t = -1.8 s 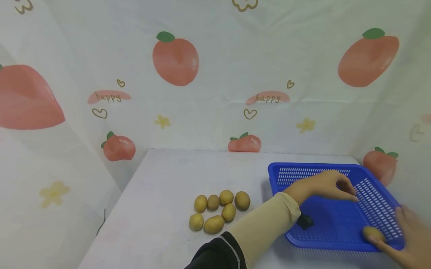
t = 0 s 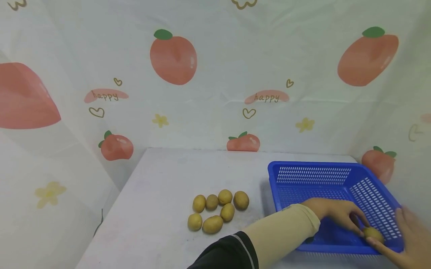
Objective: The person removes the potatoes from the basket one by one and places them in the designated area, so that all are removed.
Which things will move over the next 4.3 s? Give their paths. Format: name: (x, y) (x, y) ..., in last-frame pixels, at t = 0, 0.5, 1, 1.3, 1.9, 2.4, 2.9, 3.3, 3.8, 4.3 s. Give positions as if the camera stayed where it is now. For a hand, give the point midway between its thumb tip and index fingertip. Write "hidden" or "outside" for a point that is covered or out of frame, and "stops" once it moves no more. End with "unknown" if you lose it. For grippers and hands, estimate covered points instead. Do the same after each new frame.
yellow potato: (373, 235) (374, 235) (372, 235) (372, 235) (366, 235) (359, 236) (355, 236) (353, 235) (354, 230) (368, 216)
left hand: (367, 234) (372, 235) (370, 234) (369, 233) (366, 231) (362, 235) (361, 240) (360, 239) (359, 231) (371, 217)

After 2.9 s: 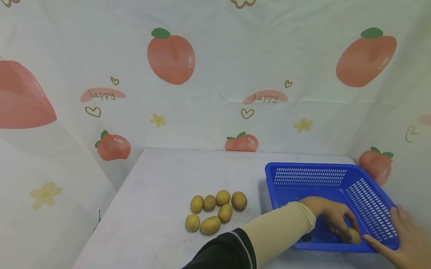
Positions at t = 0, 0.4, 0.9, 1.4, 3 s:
yellow potato: (350, 236) (349, 236) (350, 231) (363, 218) (268, 193)
left hand: (356, 240) (355, 240) (355, 232) (367, 218) (271, 195)

